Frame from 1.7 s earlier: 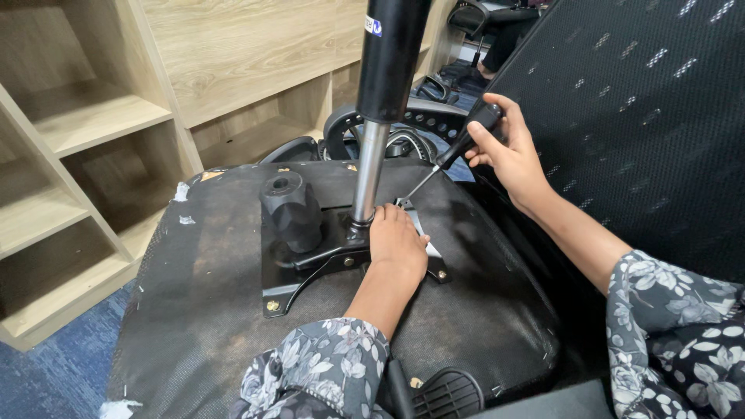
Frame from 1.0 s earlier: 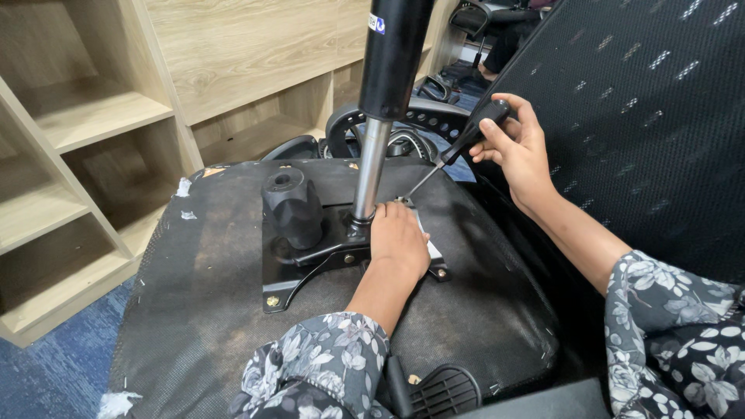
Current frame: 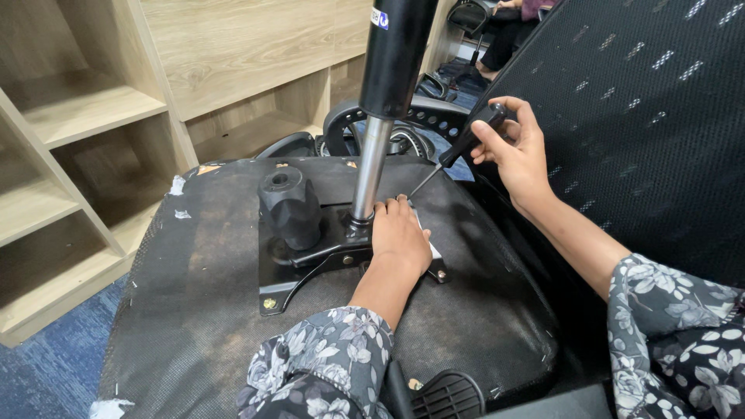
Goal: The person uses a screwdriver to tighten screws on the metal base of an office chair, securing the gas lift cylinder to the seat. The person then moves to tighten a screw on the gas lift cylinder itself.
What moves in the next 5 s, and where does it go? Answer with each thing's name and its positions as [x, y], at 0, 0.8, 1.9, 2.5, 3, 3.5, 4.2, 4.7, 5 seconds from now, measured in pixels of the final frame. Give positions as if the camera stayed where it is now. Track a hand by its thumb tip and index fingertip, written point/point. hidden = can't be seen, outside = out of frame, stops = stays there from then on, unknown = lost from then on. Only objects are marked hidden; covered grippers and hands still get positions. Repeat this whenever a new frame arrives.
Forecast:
right hand: [478, 124]/[489, 103] [487, 123]/[484, 108] [494, 123]/[483, 97] [486, 122]/[487, 103] [479, 121]/[484, 97] [482, 118]/[483, 110] [480, 123]/[486, 126] [477, 124]/[474, 124] [493, 128]/[473, 114]

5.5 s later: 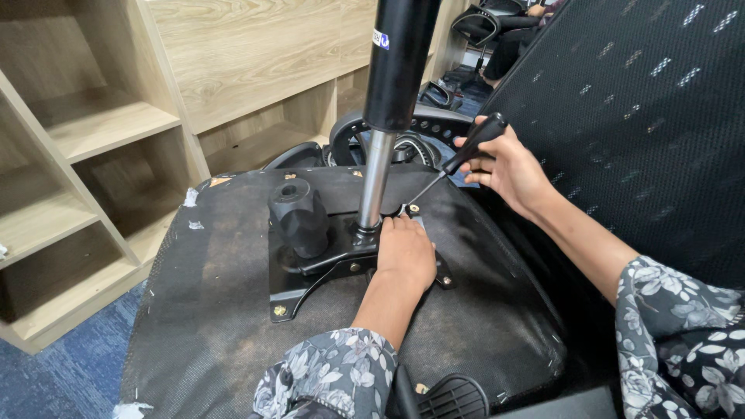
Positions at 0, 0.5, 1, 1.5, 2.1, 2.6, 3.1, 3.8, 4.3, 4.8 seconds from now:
black-handled screwdriver: [460, 158] [460, 162] [463, 162] [462, 164] [464, 163] [469, 157] [484, 150] [485, 151] [492, 164] [468, 186]
left hand: [432, 247]/[412, 222] [432, 245]/[412, 222] [432, 245]/[412, 222] [432, 244]/[412, 221] [434, 246]/[419, 209] [444, 239]/[411, 217] [440, 231]/[404, 214] [447, 245]/[413, 201] [328, 226]/[323, 213] [309, 251]/[278, 213]
right hand: [485, 140]/[479, 122] [477, 148]/[488, 113] [477, 140]/[488, 122] [475, 138]/[485, 118] [473, 136]/[473, 137] [483, 128]/[484, 134] [499, 121]/[504, 127] [502, 120]/[505, 126] [516, 115]/[513, 127] [517, 132]/[508, 142]

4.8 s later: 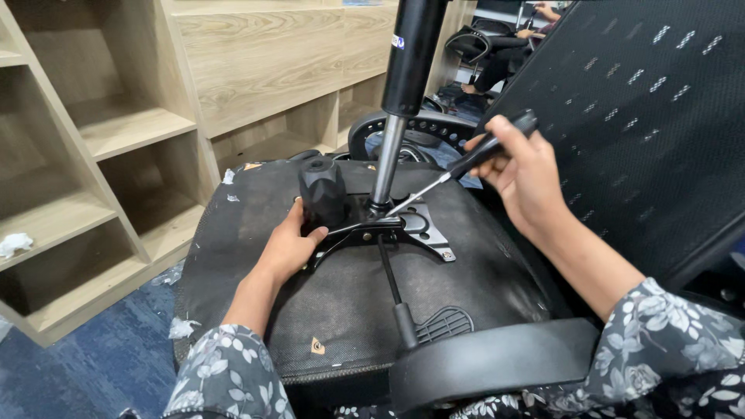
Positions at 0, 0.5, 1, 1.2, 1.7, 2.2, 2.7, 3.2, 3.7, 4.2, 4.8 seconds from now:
black-handled screwdriver: [462, 166] [458, 185] [458, 171] [441, 176] [417, 185] [418, 189] [436, 179] [450, 118] [436, 122] [426, 123] [427, 125]
left hand: [322, 231]/[295, 198] [328, 246]/[299, 196] [331, 248]/[311, 205] [335, 243]/[313, 206] [338, 246]/[310, 212] [387, 283]/[323, 245] [372, 281]/[356, 261] [390, 248]/[385, 186] [402, 202]/[415, 184] [395, 200]/[410, 192] [398, 202]/[408, 191]
right hand: [501, 121]/[494, 131] [485, 144]/[475, 157] [488, 125]/[477, 138] [469, 129]/[457, 141] [439, 146]/[432, 154] [422, 153]/[429, 155] [444, 122]/[449, 125] [492, 30]/[488, 55] [462, 56]/[438, 39] [435, 87]/[438, 53] [434, 95]/[425, 60]

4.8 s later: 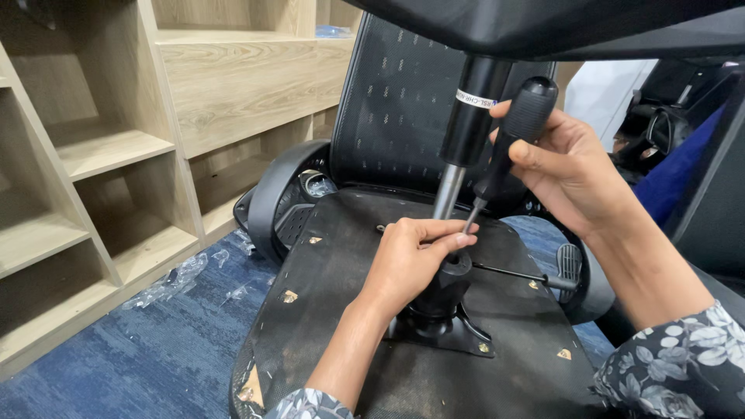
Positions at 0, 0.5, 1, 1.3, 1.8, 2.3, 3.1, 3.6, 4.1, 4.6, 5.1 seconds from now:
black-handled screwdriver: [498, 169] [497, 171] [496, 175] [491, 174] [491, 174] [484, 170] [486, 171] [483, 172] [487, 174] [479, 173] [476, 173]
right hand: [514, 145]/[498, 112] [532, 137]/[503, 96] [505, 141]/[495, 111] [522, 139]/[499, 99] [505, 149]/[509, 104] [506, 135]/[485, 96] [494, 146]/[480, 113] [501, 142]/[484, 105] [497, 144]/[480, 114] [500, 147]/[491, 120] [494, 153]/[474, 129]

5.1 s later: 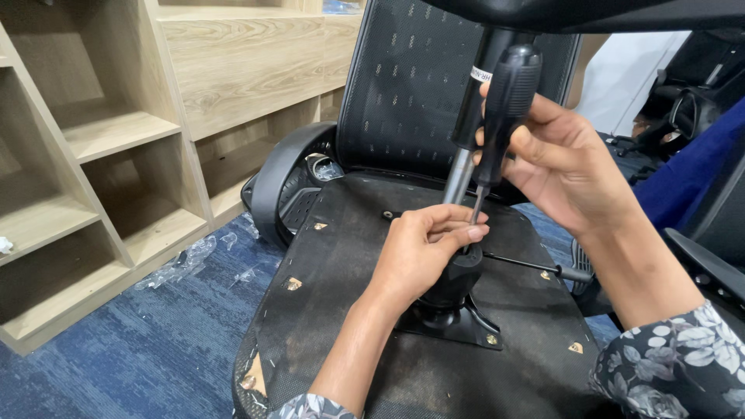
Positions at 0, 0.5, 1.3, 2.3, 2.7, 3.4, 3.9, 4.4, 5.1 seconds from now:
left hand: [476, 232]/[480, 223] [470, 229]/[476, 222] [462, 223]/[479, 220] [468, 224]/[484, 223] [468, 225]/[488, 224] [473, 229]/[492, 227] [466, 220]/[488, 220] stops
right hand: [514, 132]/[492, 106] [503, 138]/[477, 101] [492, 162]/[495, 112] [494, 167]/[479, 131] [492, 186]/[479, 147] [488, 185]/[490, 148] [499, 176]/[489, 145] [482, 190]/[467, 159] [506, 175]/[482, 148]

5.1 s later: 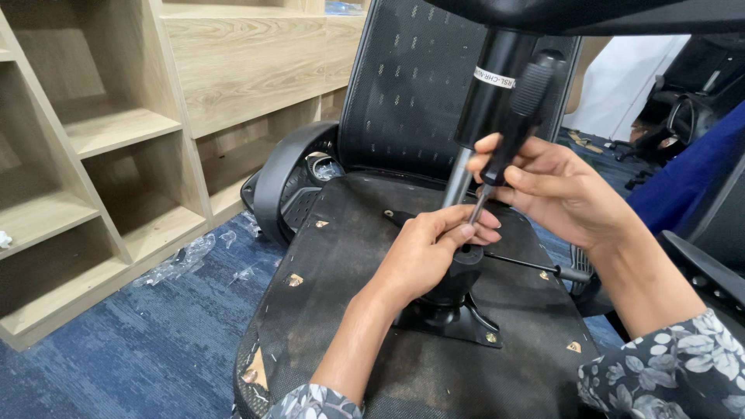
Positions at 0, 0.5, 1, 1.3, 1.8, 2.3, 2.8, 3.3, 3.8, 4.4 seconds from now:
black-handled screwdriver: [503, 155] [498, 165] [491, 161] [412, 191] [498, 166] [501, 156] [493, 157] [501, 163] [515, 156] [521, 162]
left hand: [473, 224]/[494, 225] [471, 224]/[495, 222] [466, 225]/[486, 228] [443, 238]/[478, 236] [460, 213]/[476, 215] [475, 219]/[475, 206] [475, 223]/[472, 205] [481, 230]/[482, 220] [474, 229]/[477, 219] [474, 226]/[484, 221]
right hand: [511, 177]/[487, 150] [481, 202]/[494, 155] [500, 168]/[474, 148] [487, 190]/[445, 152] [468, 191]/[450, 190] [497, 178]/[479, 160] [498, 179]/[470, 129] [493, 190]/[481, 153] [494, 189]/[498, 153] [514, 192]/[493, 168]

